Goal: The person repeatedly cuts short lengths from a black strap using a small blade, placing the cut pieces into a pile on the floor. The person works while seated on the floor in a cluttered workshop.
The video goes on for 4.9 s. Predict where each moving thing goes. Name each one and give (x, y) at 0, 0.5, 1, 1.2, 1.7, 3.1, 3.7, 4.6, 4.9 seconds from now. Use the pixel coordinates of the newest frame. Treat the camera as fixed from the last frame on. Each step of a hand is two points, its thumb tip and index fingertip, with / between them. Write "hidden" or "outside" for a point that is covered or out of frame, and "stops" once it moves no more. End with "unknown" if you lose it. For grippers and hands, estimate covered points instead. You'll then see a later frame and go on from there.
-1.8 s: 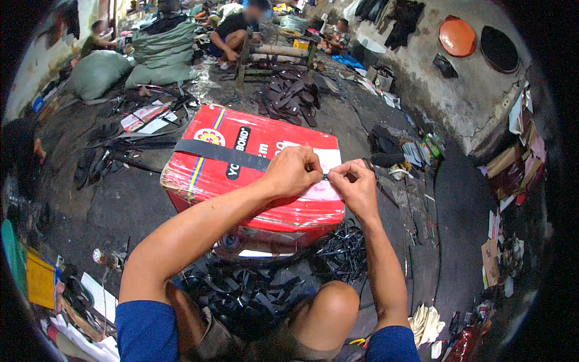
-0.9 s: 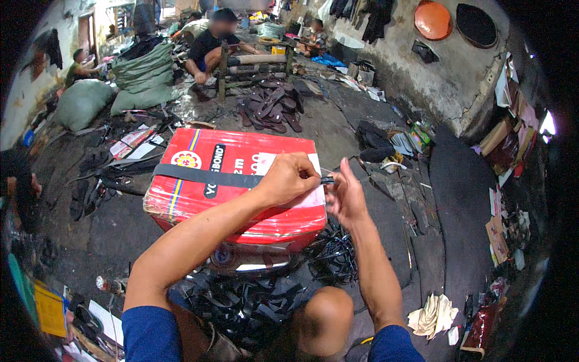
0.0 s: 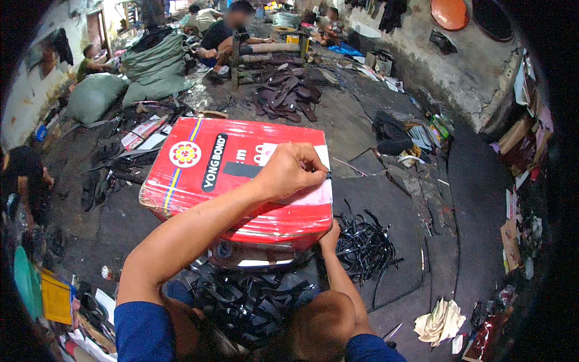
black strap: (326, 176) (324, 198) (337, 211) (342, 210) hidden hidden hidden hidden hidden
black strap: hidden hidden hidden hidden hidden (255, 278) (225, 179) (226, 174) (229, 170)
left hand: (322, 174)/(320, 172) (319, 176)/(320, 174) (319, 180)/(329, 174) (316, 181)/(327, 176) (319, 200)/(334, 178) (223, 291)/(232, 277) (148, 179)/(144, 185) (306, 186)/(307, 176) (310, 186)/(310, 173)
right hand: (321, 217)/(321, 221) (321, 244)/(323, 248) (347, 245)/(352, 244) (358, 242)/(363, 242) (362, 249)/(369, 250) (289, 277)/(294, 270) (319, 179)/(322, 178) (319, 188)/(320, 178) (322, 185)/(322, 173)

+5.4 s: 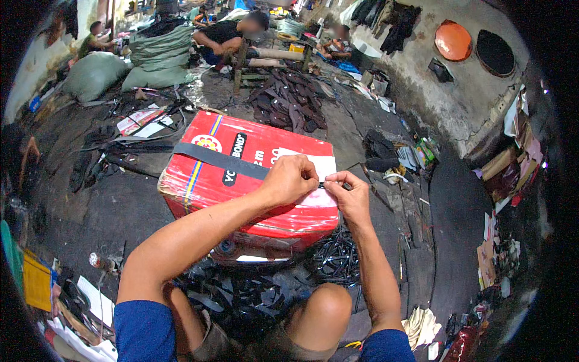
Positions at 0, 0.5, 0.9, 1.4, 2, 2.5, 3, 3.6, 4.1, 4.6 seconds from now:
black strap: (244, 167) (248, 169) (250, 175) (248, 176) (325, 192) (312, 226) (313, 234) (314, 247) (372, 246) hidden
left hand: (315, 181)/(312, 180) (319, 182)/(318, 179) (330, 185)/(330, 182) (328, 185)/(327, 182) (326, 182)/(325, 181) (326, 185)/(328, 184) (376, 245)/(374, 237) (225, 258)/(219, 261) (229, 301)/(228, 292) (220, 298)/(224, 296)
right hand: (326, 184)/(328, 180) (336, 174)/(336, 186) (348, 180)/(340, 190) (336, 163)/(333, 172) (308, 229)/(307, 234) (317, 249)/(318, 252) (391, 205)/(394, 203) (414, 218)/(413, 220) (452, 214)/(455, 215) (438, 226)/(439, 222)

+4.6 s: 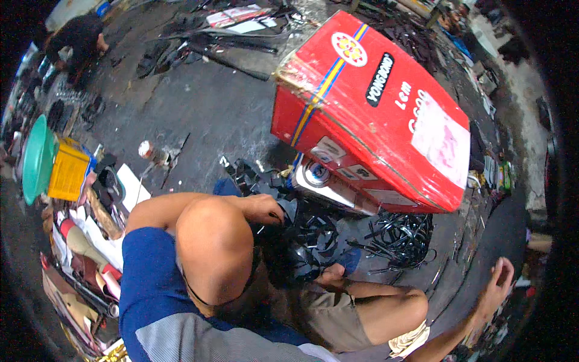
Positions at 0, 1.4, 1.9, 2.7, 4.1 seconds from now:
left hand: (274, 223)/(279, 222) (440, 152)/(447, 133) (441, 148)/(443, 143) (444, 151)/(442, 145) (454, 155)/(452, 152)
right hand: (499, 262)/(501, 258) (447, 150)/(460, 139) (456, 162)/(458, 155) (451, 156)/(451, 153) (447, 142)/(439, 146)

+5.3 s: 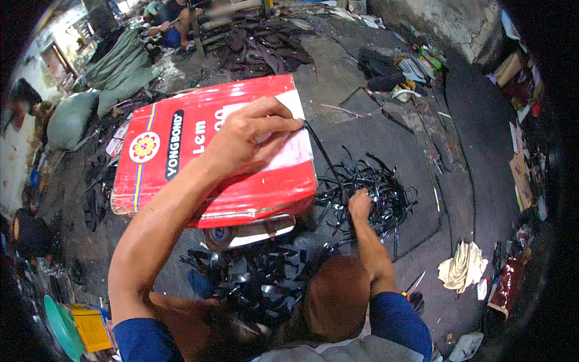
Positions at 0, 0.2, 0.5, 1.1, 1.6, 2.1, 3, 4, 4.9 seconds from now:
black strap: (327, 161) (342, 157) hidden hidden hidden hidden hidden hidden hidden
black strap: hidden hidden hidden hidden hidden (185, 162) (196, 157) (201, 150) (212, 146)
left hand: (295, 132)/(306, 125) (292, 133)/(307, 124) (298, 145)/(313, 123) (293, 156)/(308, 122) (338, 283)/(344, 234) (113, 187)/(111, 190) (281, 144)/(280, 136) (281, 133)/(276, 133) (309, 131)/(305, 131)
right hand: (359, 192)/(363, 193) (383, 184)/(386, 187) (418, 198)/(422, 200) (310, 224)/(307, 215) (323, 281)/(330, 263) (304, 137)/(309, 139) (298, 144)/(297, 133) (300, 126)/(312, 116) (316, 91)/(320, 114)

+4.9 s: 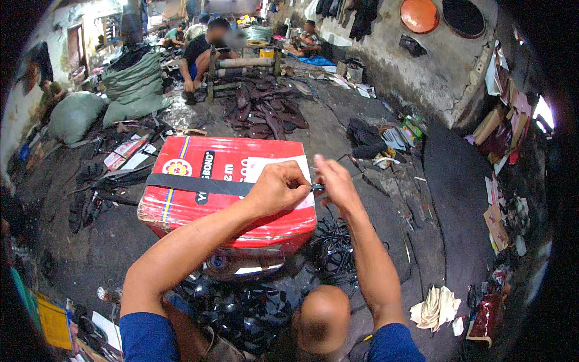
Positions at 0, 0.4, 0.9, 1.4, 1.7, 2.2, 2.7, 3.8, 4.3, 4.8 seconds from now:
black strap: (228, 187) (221, 192) (301, 208) (300, 222) hidden hidden hidden hidden hidden hidden
black strap: hidden hidden hidden hidden hidden hidden (276, 281) (215, 189) stops
left hand: (306, 187)/(303, 187) (301, 187)/(299, 186) (301, 188)/(300, 187) (300, 189)/(305, 186) (296, 201)/(310, 184) (292, 205)/(300, 182) (288, 303)/(298, 251) (132, 168)/(128, 154) (293, 191)/(291, 180) (293, 195)/(290, 185)
right hand: (314, 158)/(313, 176) (308, 188)/(308, 195) (302, 242)/(303, 247) (310, 249)/(313, 251) (334, 256)/(336, 257) (280, 288)/(283, 286) (288, 289)/(289, 283) (296, 187)/(293, 177) (302, 190)/(302, 182) (308, 193)/(305, 184)

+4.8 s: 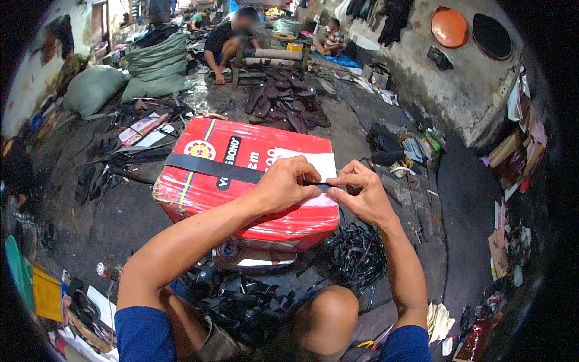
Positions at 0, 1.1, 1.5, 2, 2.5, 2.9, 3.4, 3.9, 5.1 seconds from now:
black strap: (241, 174) (245, 178) (251, 175) (265, 180) (322, 206) (332, 220) (324, 219) hidden hidden
left hand: (318, 191)/(316, 181) (329, 187)/(327, 185) (332, 183)/(330, 181) (329, 183)/(328, 181) (330, 183)/(329, 181) (326, 188)/(336, 183) (311, 195)/(329, 181) (316, 203)/(334, 179) (254, 290)/(246, 278)
right hand: (333, 192)/(332, 182) (339, 181)/(340, 194) (342, 152)/(342, 166) (322, 208)/(322, 212) (314, 247)/(314, 250) (325, 250)/(328, 251) (344, 251)/(345, 252) (295, 283)/(297, 282) (334, 244)/(337, 254)

